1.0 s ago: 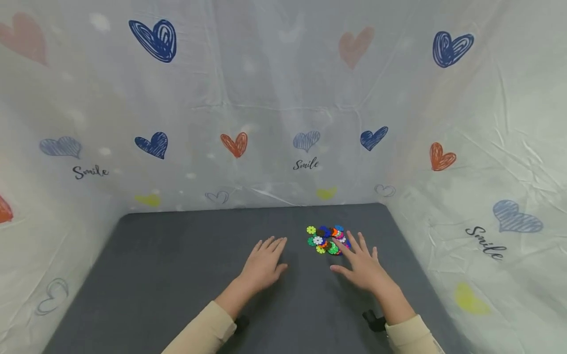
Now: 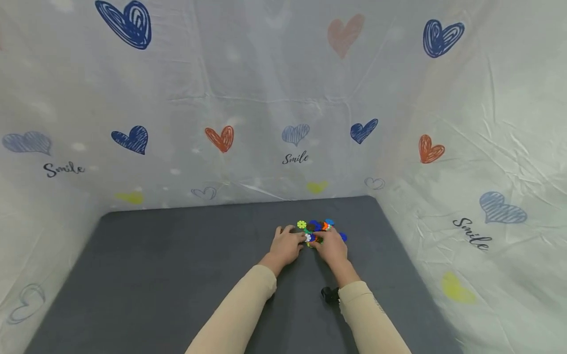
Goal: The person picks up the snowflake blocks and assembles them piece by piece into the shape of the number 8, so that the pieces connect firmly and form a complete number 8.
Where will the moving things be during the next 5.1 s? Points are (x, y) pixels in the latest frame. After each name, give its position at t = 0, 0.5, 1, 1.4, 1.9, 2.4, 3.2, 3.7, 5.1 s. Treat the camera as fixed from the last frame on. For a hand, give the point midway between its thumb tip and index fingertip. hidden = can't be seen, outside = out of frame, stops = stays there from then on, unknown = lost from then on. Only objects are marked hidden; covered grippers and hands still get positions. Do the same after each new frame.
white snowflake block: (307, 238) (300, 252) (273, 256) (261, 267) (259, 269) (260, 271) (256, 280) (253, 278) (253, 275)
dark blue snowflake block: (314, 238) (309, 244) (288, 255) (272, 266) (270, 265) (271, 270) (265, 273) stops
orange snowflake block: hidden hidden (311, 237) (311, 237) (311, 237) (311, 237) (311, 237) (310, 239) (276, 263)
left hand: (304, 244) (298, 253) (271, 258) (260, 269) stops
right hand: (310, 237) (309, 245) (289, 257) (275, 267) (272, 266) (274, 270) (305, 236) (306, 239) (277, 260)

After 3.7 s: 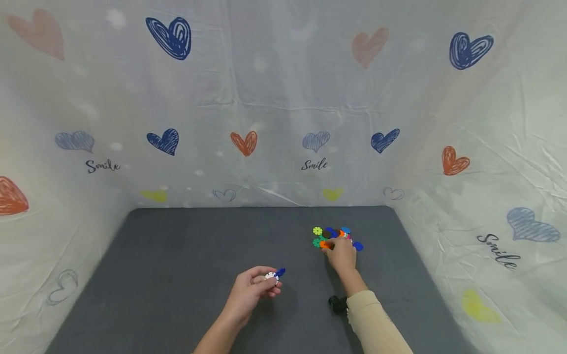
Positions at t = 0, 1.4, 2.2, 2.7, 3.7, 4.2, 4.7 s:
white snowflake block: (271, 278) (271, 275) (272, 279) (274, 278) (272, 290) stops
orange snowflake block: (326, 245) (294, 266) (289, 273) (291, 268) (283, 272) stops
right hand: (322, 245) (293, 263) (286, 269) (290, 268) (300, 263) (326, 244) (329, 251)

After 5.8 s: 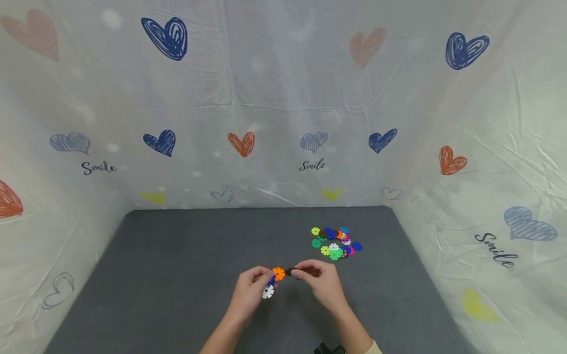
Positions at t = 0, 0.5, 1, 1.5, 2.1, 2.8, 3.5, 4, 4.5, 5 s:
white snowflake block: (268, 291) (269, 295) (271, 300) (273, 297) (272, 299) (273, 299) (269, 299) (265, 300) (263, 304) (269, 295)
dark blue snowflake block: (272, 281) (274, 285) (273, 289) (273, 287) (272, 289) (273, 289) (270, 288) (268, 290) (267, 293) (272, 284)
orange snowflake block: (278, 273) (281, 278) (278, 279) (274, 277) (274, 278) (274, 278) (273, 277) (273, 280) (273, 284) (276, 276)
yellow-green snowflake block: (325, 251) (325, 251) (325, 251) (325, 251) (325, 251) (325, 252) (303, 254) (289, 267) (286, 273) (287, 262)
right hand: (291, 271) (288, 273) (302, 258) (317, 246) (321, 250) (324, 252) (299, 254) (286, 263) (283, 269) (286, 258)

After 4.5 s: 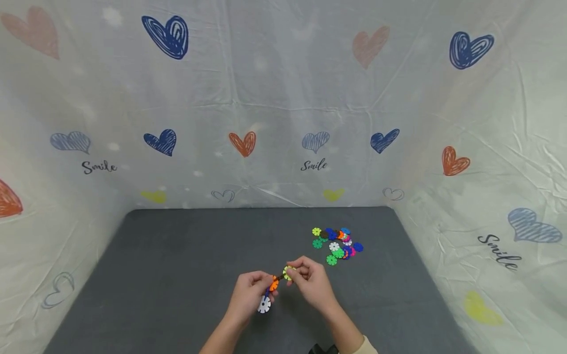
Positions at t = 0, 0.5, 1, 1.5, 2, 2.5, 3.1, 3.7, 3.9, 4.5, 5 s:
white snowflake block: (264, 305) (270, 296) (284, 296) (283, 292) (283, 294) (280, 299) (273, 301) (269, 308) (269, 306) (275, 302) (276, 300)
dark blue snowflake block: (268, 294) (272, 285) (283, 287) (278, 286) (276, 289) (275, 292) (271, 292) stops
dark brown snowflake block: (280, 277) (282, 269) (283, 268) (272, 269) (269, 270) (271, 272) (273, 272) (270, 273) (269, 274) stops
yellow-green snowflake block: (287, 273) (288, 262) (289, 261) (274, 258) (270, 260) (272, 262) (277, 263) (279, 267) (279, 266) (270, 264) (266, 263)
bright green snowflake block: (331, 260) (331, 260) (331, 260) (331, 259) (330, 258) (325, 257) (290, 261) (288, 264) (288, 264) (278, 257) (273, 256)
left hand: (274, 280) (275, 272) (280, 264) (271, 262) (268, 263) (269, 263) (273, 263) (275, 266) (276, 266) (271, 264) (266, 264)
right hand: (284, 270) (287, 259) (289, 258) (316, 250) (332, 262) (322, 260) (290, 264) (287, 266) (286, 268) (293, 256) (329, 247)

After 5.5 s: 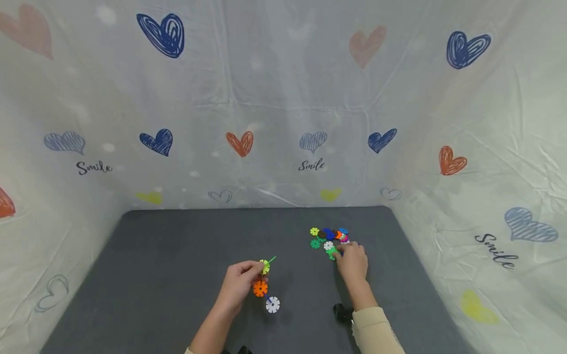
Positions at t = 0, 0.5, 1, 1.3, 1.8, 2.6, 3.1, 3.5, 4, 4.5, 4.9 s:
white snowflake block: (273, 305) (274, 306) (271, 310) (267, 305) (268, 291) (270, 292) (272, 293) (283, 310) (290, 315) (284, 304) (285, 304)
dark blue snowflake block: (267, 298) (268, 299) (267, 302) (263, 298) hidden hidden hidden (278, 304) (284, 311) (276, 301) (277, 302)
orange snowflake block: (260, 288) (261, 289) (262, 291) (263, 290) hidden hidden hidden (273, 294) (277, 304) (267, 297) (268, 298)
dark brown snowflake block: (262, 277) (264, 278) (266, 280) hidden hidden hidden hidden (275, 283) (276, 293) (264, 288) (265, 288)
yellow-green snowflake block: (264, 266) (266, 266) (269, 270) (270, 271) (272, 263) (273, 265) (276, 266) (278, 273) (277, 283) (261, 278) (261, 278)
bright green snowflake block: (272, 260) (274, 260) (279, 265) (280, 268) (281, 265) (283, 265) (286, 269) (284, 268) (281, 275) (264, 268) (265, 268)
bright green snowflake block: (334, 249) (334, 247) (294, 261) (289, 263) (292, 260) (294, 261) (295, 263) (292, 260) (287, 265) (268, 258) (269, 258)
left hand: (264, 267) (266, 267) (270, 270) (271, 270) (273, 266) (274, 269) (277, 270) (277, 271) (282, 265) (264, 260) (264, 260)
right hand: (333, 252) (331, 251) (295, 259) (290, 261) (294, 260) (296, 264) (296, 264) (294, 257) (293, 260) (322, 255) (323, 257)

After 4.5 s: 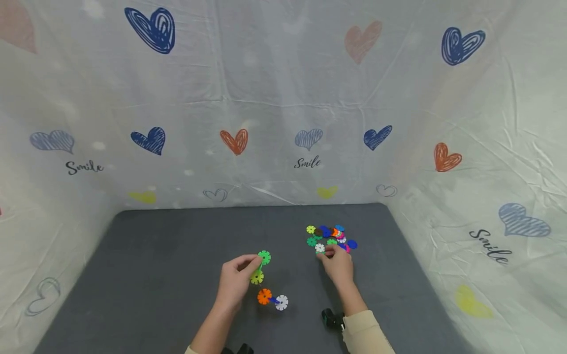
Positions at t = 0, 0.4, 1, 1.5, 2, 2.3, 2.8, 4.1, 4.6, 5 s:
white snowflake block: (281, 303) (282, 303) (280, 305) (278, 311) (273, 322) (271, 323) (300, 324) (296, 310) (291, 312) (290, 312)
dark blue snowflake block: (273, 300) (274, 301) (272, 302) (270, 306) (265, 315) (264, 315) (289, 321) (287, 309) (282, 311) (281, 310)
orange snowflake block: (264, 296) (265, 297) (263, 298) (261, 300) (257, 306) (256, 305) (279, 316) (276, 308) (272, 308) (271, 307)
dark brown snowflake block: (260, 287) (261, 287) (260, 289) (258, 290) (257, 295) (256, 294) (273, 305) (269, 299) (266, 299) (265, 298)
yellow-green snowflake block: (257, 277) (258, 277) (256, 279) (257, 279) (258, 282) (258, 281) (268, 293) (263, 290) stops
bright green snowflake block: (260, 267) (261, 267) (261, 269) (261, 269) (263, 273) (264, 273) (272, 280) (264, 278) stops
bright green snowflake block: (264, 258) (265, 258) (264, 259) (266, 258) (270, 263) (271, 264) (276, 270) (267, 267) stops
bright green snowflake block: (321, 254) (321, 254) (320, 252) (287, 254) (281, 261) (281, 263) (284, 265) (273, 259) stops
bright green snowflake block: (331, 242) (331, 242) (331, 242) (331, 242) (331, 242) (331, 242) (331, 242) (319, 238) (304, 248) (286, 257)
left hand: (261, 259) (261, 259) (260, 260) (261, 259) (266, 261) (268, 261) (274, 270) (265, 268) stops
right hand: (319, 252) (319, 255) (318, 255) (286, 257) (279, 264) (280, 266) (283, 265) (319, 238) (302, 246) (284, 254)

